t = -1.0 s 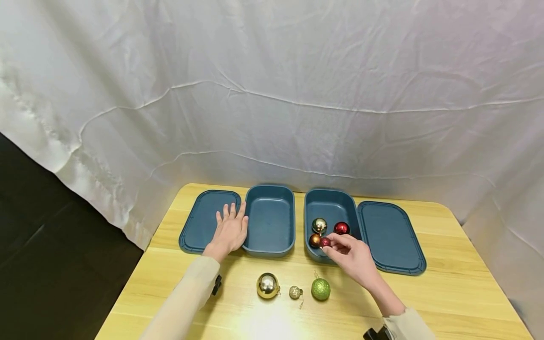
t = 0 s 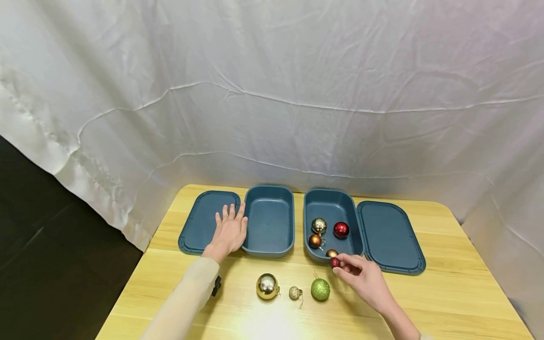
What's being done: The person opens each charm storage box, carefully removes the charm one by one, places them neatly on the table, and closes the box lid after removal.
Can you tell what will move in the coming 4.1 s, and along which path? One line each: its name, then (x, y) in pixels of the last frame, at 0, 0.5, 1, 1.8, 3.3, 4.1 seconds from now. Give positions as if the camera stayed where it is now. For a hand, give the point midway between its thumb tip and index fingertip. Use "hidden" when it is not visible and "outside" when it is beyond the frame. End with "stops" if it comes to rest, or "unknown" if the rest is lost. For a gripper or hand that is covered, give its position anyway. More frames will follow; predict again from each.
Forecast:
small dark red bauble: (335, 263) (339, 275) (344, 284) (344, 289) stops
right hand: (334, 266) (339, 277) (346, 285) (346, 291) (349, 282) (338, 233)

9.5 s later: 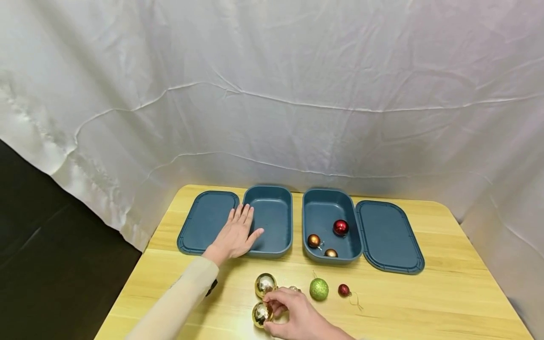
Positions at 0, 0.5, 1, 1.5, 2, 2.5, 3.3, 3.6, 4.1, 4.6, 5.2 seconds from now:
right hand: (264, 313) (263, 321) (262, 323) (262, 322) (263, 319) (272, 304) (316, 237) stops

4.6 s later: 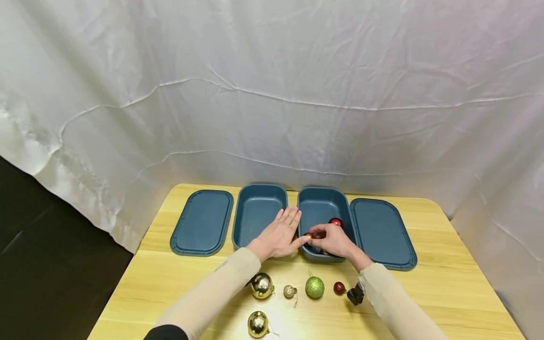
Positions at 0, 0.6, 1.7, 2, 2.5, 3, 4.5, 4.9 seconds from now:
copper orange bauble: (309, 239) (311, 236) (319, 238) (319, 244) (313, 259) (303, 282) (288, 327) (287, 330)
right hand: (310, 236) (312, 235) (320, 239) (321, 244) (315, 259) (304, 282) (289, 327) (288, 329)

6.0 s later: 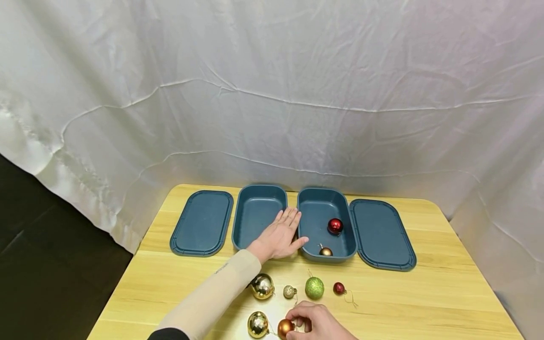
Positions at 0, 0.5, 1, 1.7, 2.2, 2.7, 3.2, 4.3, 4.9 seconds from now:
copper orange bauble: (326, 252) (326, 252) (326, 252) (326, 252) (326, 252) (317, 247) (315, 244) (325, 244) (325, 249)
right hand: (287, 328) (293, 310) (322, 251) (329, 244) (328, 250) (319, 248) (316, 244) (327, 246) (326, 251)

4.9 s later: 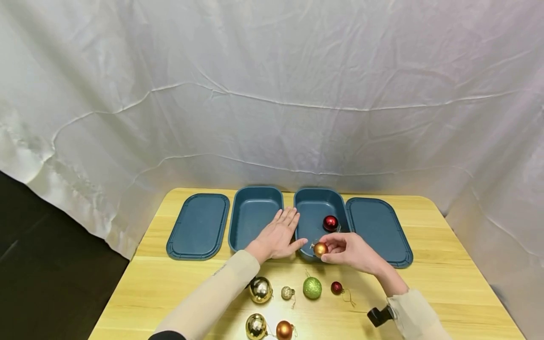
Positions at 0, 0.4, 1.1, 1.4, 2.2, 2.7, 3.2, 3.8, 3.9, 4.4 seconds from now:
copper orange bauble: (320, 249) (319, 255) (316, 270) (315, 279) (312, 307) (310, 317) (311, 322) stops
right hand: (322, 251) (321, 255) (317, 272) (315, 280) (313, 308) (311, 318) (312, 324) (315, 327) stops

